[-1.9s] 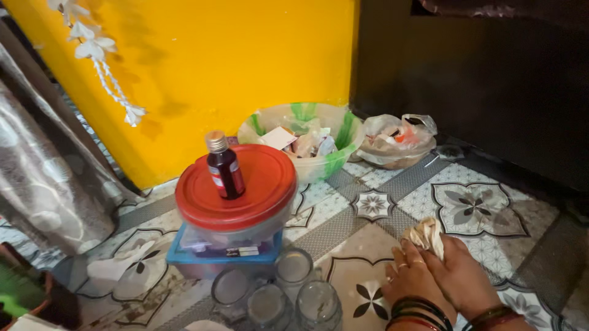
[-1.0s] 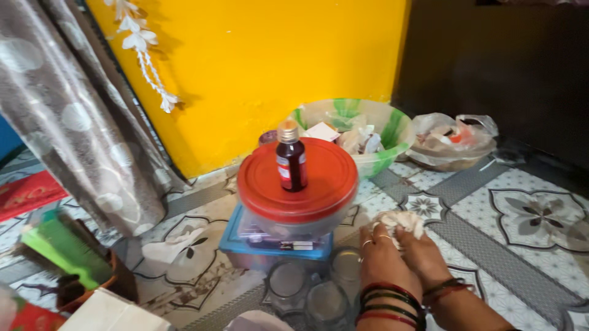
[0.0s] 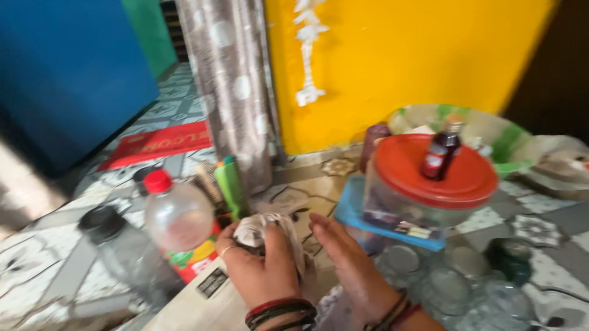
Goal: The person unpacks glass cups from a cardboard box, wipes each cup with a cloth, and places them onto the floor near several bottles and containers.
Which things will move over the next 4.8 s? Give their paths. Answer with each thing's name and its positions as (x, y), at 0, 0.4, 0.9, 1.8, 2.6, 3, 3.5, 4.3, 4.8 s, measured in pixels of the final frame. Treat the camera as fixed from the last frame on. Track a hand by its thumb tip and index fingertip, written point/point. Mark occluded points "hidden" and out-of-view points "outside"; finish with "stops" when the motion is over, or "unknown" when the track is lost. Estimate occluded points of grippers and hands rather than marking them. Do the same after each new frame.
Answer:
crumpled off-white cloth: (269, 237) (236, 280) (236, 282) (236, 282) (287, 234) (431, 245) outside outside outside
white Home Finery cardboard box: (230, 292) (226, 282) (221, 285) (227, 280) (273, 226) (450, 244) outside outside outside
left hand: (269, 223)/(244, 218) (243, 261)/(168, 276) (240, 271)/(153, 299) (237, 272)/(154, 293) (288, 225)/(183, 230) (426, 231)/(293, 212) outside outside outside
right hand: (322, 232)/(310, 220) (266, 260)/(286, 227) (266, 256)/(293, 233) (292, 252)/(306, 249) (371, 194)/(369, 198) (538, 197)/(515, 202) outside outside outside

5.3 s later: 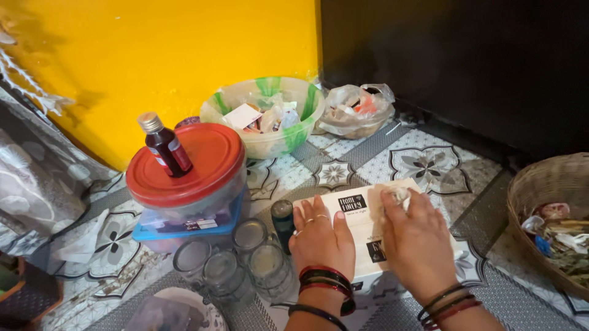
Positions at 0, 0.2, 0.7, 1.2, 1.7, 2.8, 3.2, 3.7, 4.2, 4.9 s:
crumpled off-white cloth: (399, 198) (334, 205) (381, 193) (380, 173) (389, 179) (348, 188) (404, 176) (399, 179) (351, 211) (333, 202)
white Home Finery cardboard box: (370, 234) (381, 230) (365, 234) (362, 236) (361, 235) (369, 235) (364, 236) (360, 235) (362, 235) (374, 239)
left hand: (339, 214)/(313, 197) (335, 214)/(308, 199) (334, 228)/(310, 200) (333, 223)/(308, 200) (330, 221)/(304, 197) (323, 228)/(304, 202) (320, 224)/(304, 199) (322, 226)/(304, 199) (342, 217)/(310, 191) (360, 231)/(350, 206)
right hand: (384, 219)/(387, 194) (337, 237)/(334, 205) (373, 215)/(369, 189) (367, 186)/(370, 169) (376, 197)/(380, 174) (341, 212)/(333, 183) (391, 193)/(396, 171) (381, 216)/(390, 177) (366, 202)/(368, 174) (389, 200)/(392, 185)

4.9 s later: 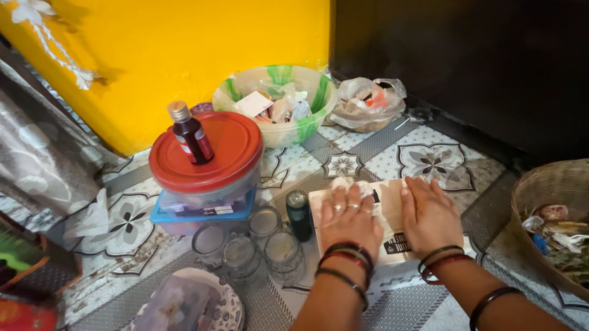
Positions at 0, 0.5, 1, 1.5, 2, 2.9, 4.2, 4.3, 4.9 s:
crumpled off-white cloth: (351, 191) (335, 210) (333, 186) (331, 213) (329, 185) (329, 184) (336, 218) (337, 220) (344, 208)
white Home Finery cardboard box: (388, 228) (382, 226) stops
left hand: (376, 220)/(366, 196) (366, 227)/(346, 196) (361, 208)/(345, 183) (356, 231)/(345, 200) (354, 202)/(342, 179) (348, 200)/(339, 176) (367, 243)/(349, 210) (366, 243)/(351, 213) (369, 221)/(354, 196)
right hand: (406, 192)/(409, 178) (398, 200)/(402, 182) stops

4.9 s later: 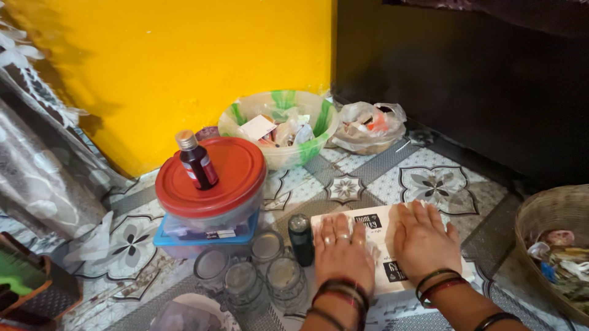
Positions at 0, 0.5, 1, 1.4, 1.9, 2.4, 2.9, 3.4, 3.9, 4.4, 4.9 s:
crumpled off-white cloth: (348, 234) (350, 241) (360, 223) (391, 230) (413, 239) (384, 237) (361, 225) (404, 218) (350, 226) (408, 231) (406, 232)
left hand: (374, 248)/(358, 222) (384, 256)/(365, 224) (360, 225)/(329, 199) (370, 228)/(341, 205) (347, 239)/(339, 212) (341, 243)/(341, 221) (343, 244)/(334, 210) (338, 248)/(335, 220) (342, 249)/(333, 214) (335, 244)/(333, 216) (342, 245)/(336, 222)
right hand: (400, 226)/(403, 205) (397, 223)/(402, 203) (362, 255)/(362, 218) (379, 245)/(377, 222) (420, 234)/(436, 221) (382, 249)/(383, 222) (364, 245)/(362, 223) (407, 230)/(409, 201) (356, 243)/(346, 215) (412, 235)/(416, 214) (417, 239)/(416, 220)

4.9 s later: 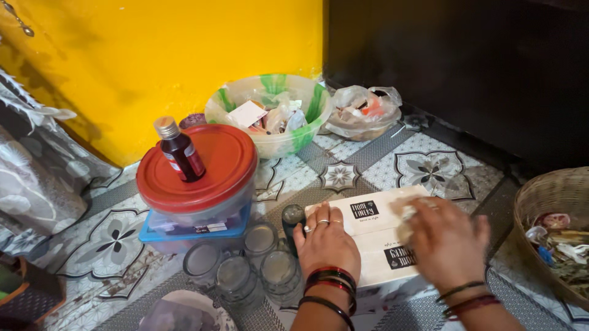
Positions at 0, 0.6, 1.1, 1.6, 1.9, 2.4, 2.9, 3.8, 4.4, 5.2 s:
crumpled off-white cloth: (407, 217) (374, 237) (430, 215) (385, 224) (396, 210) (397, 196) (406, 194) (353, 208) (357, 211) (480, 205)
white Home Finery cardboard box: (381, 239) (386, 235) (383, 232) (385, 232) (385, 230) (381, 228) (383, 229) (388, 229) (389, 229) (387, 223)
left hand: (341, 233)/(334, 210) (343, 233)/(337, 209) (356, 227)/(337, 213) (349, 225)/(338, 200) (346, 223)/(335, 197) (344, 222)/(330, 196) (349, 221)/(340, 197) (348, 220)/(327, 194) (345, 226)/(334, 199) (396, 249)/(368, 187)
right hand: (418, 225)/(416, 205) (378, 250)/(375, 229) (439, 213)/(442, 202) (392, 234)/(384, 212) (395, 216)/(399, 193) (396, 204)/(395, 183) (411, 202)/(414, 182) (356, 223)/(350, 196) (364, 226)/(361, 200) (485, 208)/(485, 194)

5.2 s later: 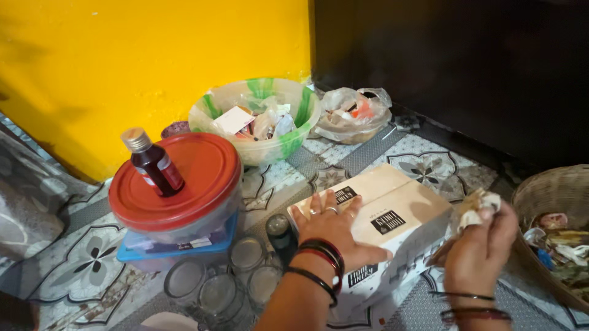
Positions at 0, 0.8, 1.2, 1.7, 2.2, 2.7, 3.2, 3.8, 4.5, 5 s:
crumpled off-white cloth: (474, 211) (391, 195) (386, 205) (421, 191) (359, 254) (430, 211) (362, 208) (394, 248) (400, 158) (391, 171)
white Home Finery cardboard box: (377, 234) (367, 220) (363, 221) (362, 222) (360, 220) (360, 221) (359, 221) (361, 222) (356, 219) (369, 224)
left hand: (387, 262)/(356, 195) (380, 203)/(343, 179) (376, 207)/(338, 180) (372, 202)/(337, 178) (371, 200)/(334, 179) (371, 201)/(335, 178) (367, 193)/(336, 177) (368, 193)/(337, 179) (366, 195)/(343, 181) (399, 252)/(357, 199)
right hand: (479, 215)/(478, 199) (391, 197)/(406, 177) (379, 212)/(407, 195) (417, 202)/(442, 186) (345, 263)/(377, 247) (425, 217)/(448, 208) (357, 213)/(380, 191) (391, 250)/(417, 241) (400, 164)/(412, 150) (396, 173)/(400, 161)

